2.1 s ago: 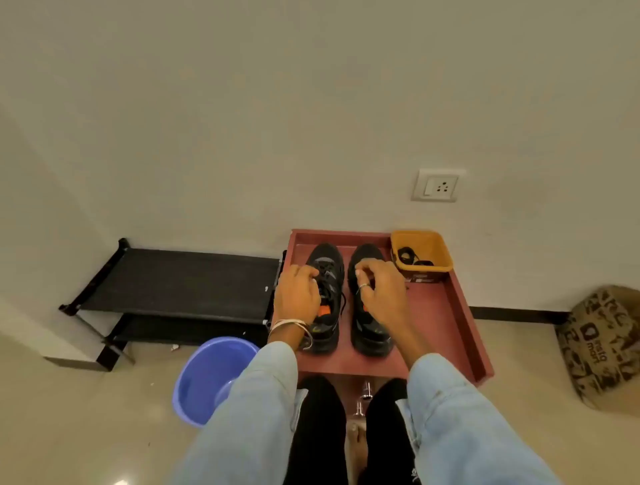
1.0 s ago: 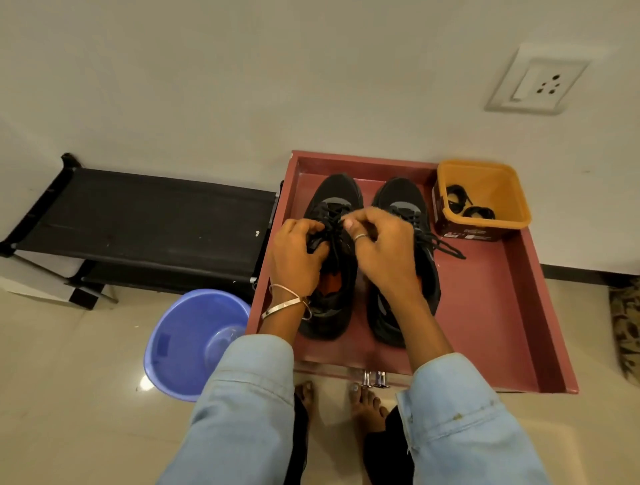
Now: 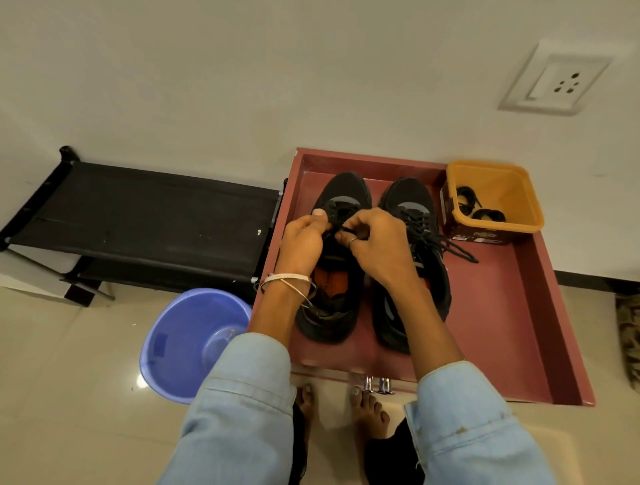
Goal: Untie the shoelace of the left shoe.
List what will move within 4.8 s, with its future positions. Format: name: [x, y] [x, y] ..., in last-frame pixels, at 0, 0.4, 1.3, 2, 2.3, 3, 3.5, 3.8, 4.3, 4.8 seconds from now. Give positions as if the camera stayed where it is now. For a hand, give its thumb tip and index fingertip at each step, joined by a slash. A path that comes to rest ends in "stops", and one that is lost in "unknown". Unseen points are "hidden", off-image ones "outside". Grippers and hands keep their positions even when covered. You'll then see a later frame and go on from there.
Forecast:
black shoelace: [336, 225] [322, 224] [351, 220] [334, 213] [337, 209] [343, 211] stops
left hand: [321, 209]/[336, 229] [255, 181]/[259, 169] [340, 232]/[341, 214] [319, 214]/[317, 194] [329, 216]/[335, 212] [328, 214]/[334, 214] [347, 232]/[351, 209] [334, 214]/[334, 212] [345, 224]/[342, 189] [327, 209]/[334, 207]
right hand: [338, 233]/[342, 230] [341, 228]/[349, 237] [376, 205]/[390, 220] [353, 246]/[362, 240] [357, 247]/[361, 241] [362, 243]/[367, 234] [363, 241]/[367, 233] [363, 242]/[366, 236] stops

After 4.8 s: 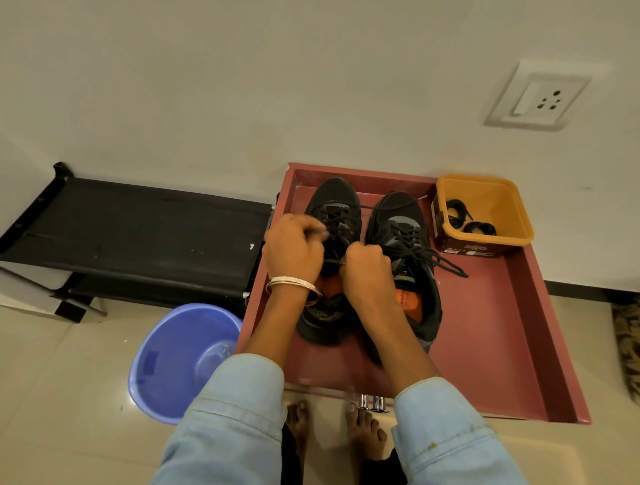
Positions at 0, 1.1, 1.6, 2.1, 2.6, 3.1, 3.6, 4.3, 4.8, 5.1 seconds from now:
left hand: [317, 224]/[323, 222] [320, 257]/[301, 254] [320, 253]/[309, 242] [321, 252]/[312, 235] [319, 251]/[312, 237] [315, 250]/[310, 233] [325, 234]/[334, 211] [304, 203]/[302, 207] [317, 203]/[314, 211] [304, 206]/[304, 185]
right hand: [357, 256]/[358, 253] [361, 228]/[358, 219] [351, 210]/[347, 208] [336, 236]/[332, 235] [341, 211]/[343, 202] [368, 219]/[355, 217] [334, 252]/[350, 245] [357, 250]/[355, 252] [362, 252]/[355, 255] [362, 252]/[354, 253]

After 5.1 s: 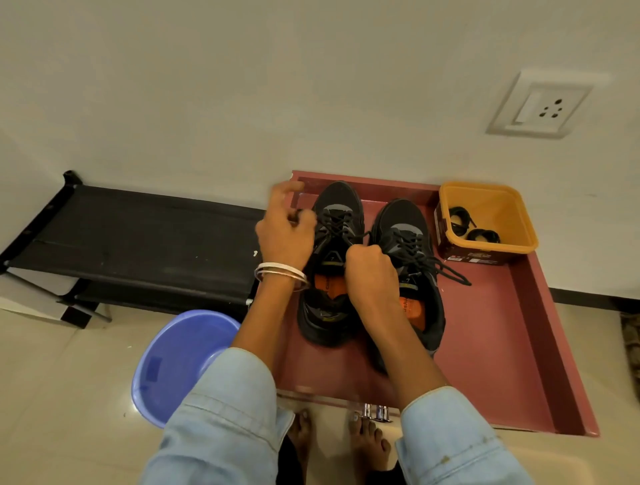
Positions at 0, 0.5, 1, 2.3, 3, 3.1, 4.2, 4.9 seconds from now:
left hand: [307, 214]/[307, 194] [335, 227]/[331, 224] [311, 215]/[308, 205] [339, 235]/[336, 220] [298, 213]/[300, 229] [301, 223]/[292, 238] [331, 256]/[302, 239] [319, 249]/[308, 250]
right hand: [365, 260]/[357, 261] [362, 257]/[357, 258] [366, 259]/[357, 260] [365, 256]/[361, 254] [370, 260]/[363, 266] [365, 254]/[365, 255] [368, 224]/[366, 227] [385, 213]/[378, 210]

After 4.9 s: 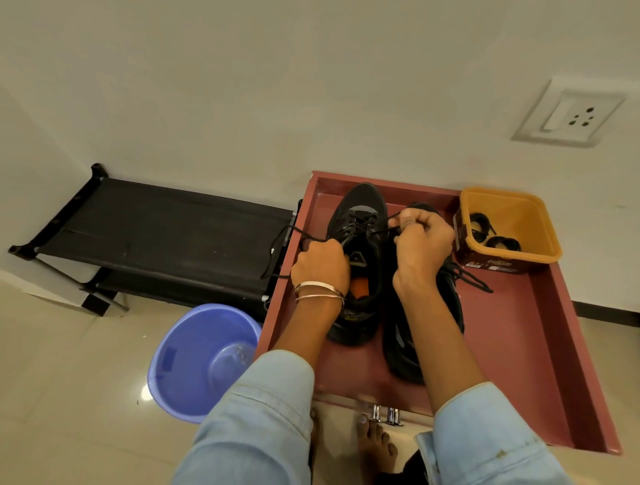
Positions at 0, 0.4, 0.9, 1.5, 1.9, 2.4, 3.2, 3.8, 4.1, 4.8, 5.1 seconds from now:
black shoelace: [357, 230] [350, 225] [357, 228] [357, 225] [351, 227] [357, 224] [370, 226] [363, 224] [369, 225] stops
left hand: [338, 250]/[327, 250] [342, 244]/[327, 250] [341, 244]/[329, 249] [340, 244]/[327, 250] [347, 244]/[328, 251] [342, 247]/[328, 247] [359, 225]/[356, 220] [352, 223]/[360, 209] [361, 218]/[359, 223] [364, 230]/[361, 217] [354, 218]/[345, 212]
right hand: [406, 217]/[399, 214] [362, 246]/[361, 235] [416, 191]/[414, 191] [401, 198]/[393, 194] [357, 239]/[360, 234] [391, 208]/[400, 205] [377, 251]/[383, 253] [379, 254]/[380, 258] stops

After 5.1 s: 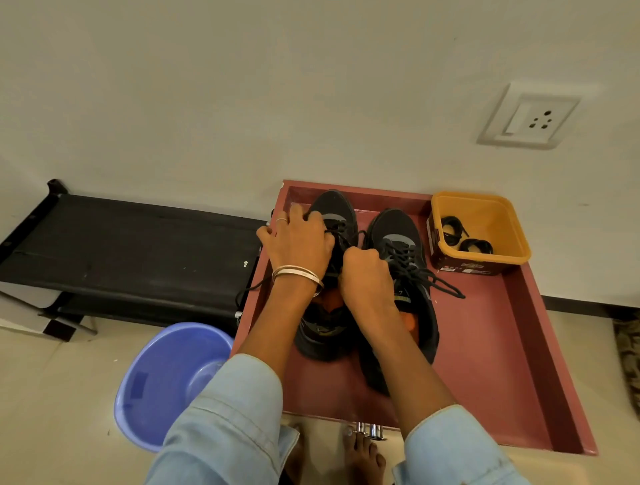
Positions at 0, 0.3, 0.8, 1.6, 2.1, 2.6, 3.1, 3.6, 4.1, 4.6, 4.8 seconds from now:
black shoelace: [339, 232] [323, 226] [339, 230] [324, 229] [340, 229] [324, 235] [319, 235] [320, 237] [323, 232] stops
left hand: [324, 228]/[315, 221] [286, 207]/[285, 210] [338, 235]/[339, 232] [284, 207]/[289, 218] [336, 232]/[333, 223] [282, 218]/[289, 224] [298, 257]/[279, 240] [326, 269]/[305, 253] [316, 264]/[302, 254] stops
right hand: [355, 264]/[352, 264] [358, 264]/[351, 269] [354, 262]/[352, 262] [356, 265]/[352, 269] [356, 262]/[355, 261] [358, 264]/[355, 265] [342, 260]/[335, 222] [341, 244]/[336, 230] [351, 227]/[355, 209] [355, 208]/[342, 204] [366, 208]/[355, 202]

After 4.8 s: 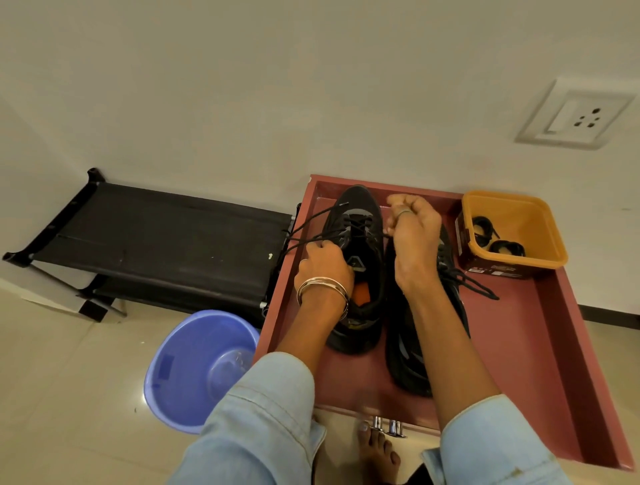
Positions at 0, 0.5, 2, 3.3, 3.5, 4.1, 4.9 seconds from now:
black shoelace: [352, 225] [353, 224] [348, 228] [361, 233] [363, 234] [365, 233] [365, 227]
left hand: [343, 261]/[328, 247] [342, 260]/[326, 246] [342, 255]/[329, 241] [350, 232]/[348, 225] [353, 225]/[348, 224] [359, 229]/[357, 226] [360, 223]/[366, 215]
right hand: [397, 205]/[387, 199] [388, 202]/[377, 204] [361, 236]/[363, 238] [365, 262]/[373, 262] [368, 262]/[373, 264] [375, 259]/[373, 259] [383, 262]/[378, 268]

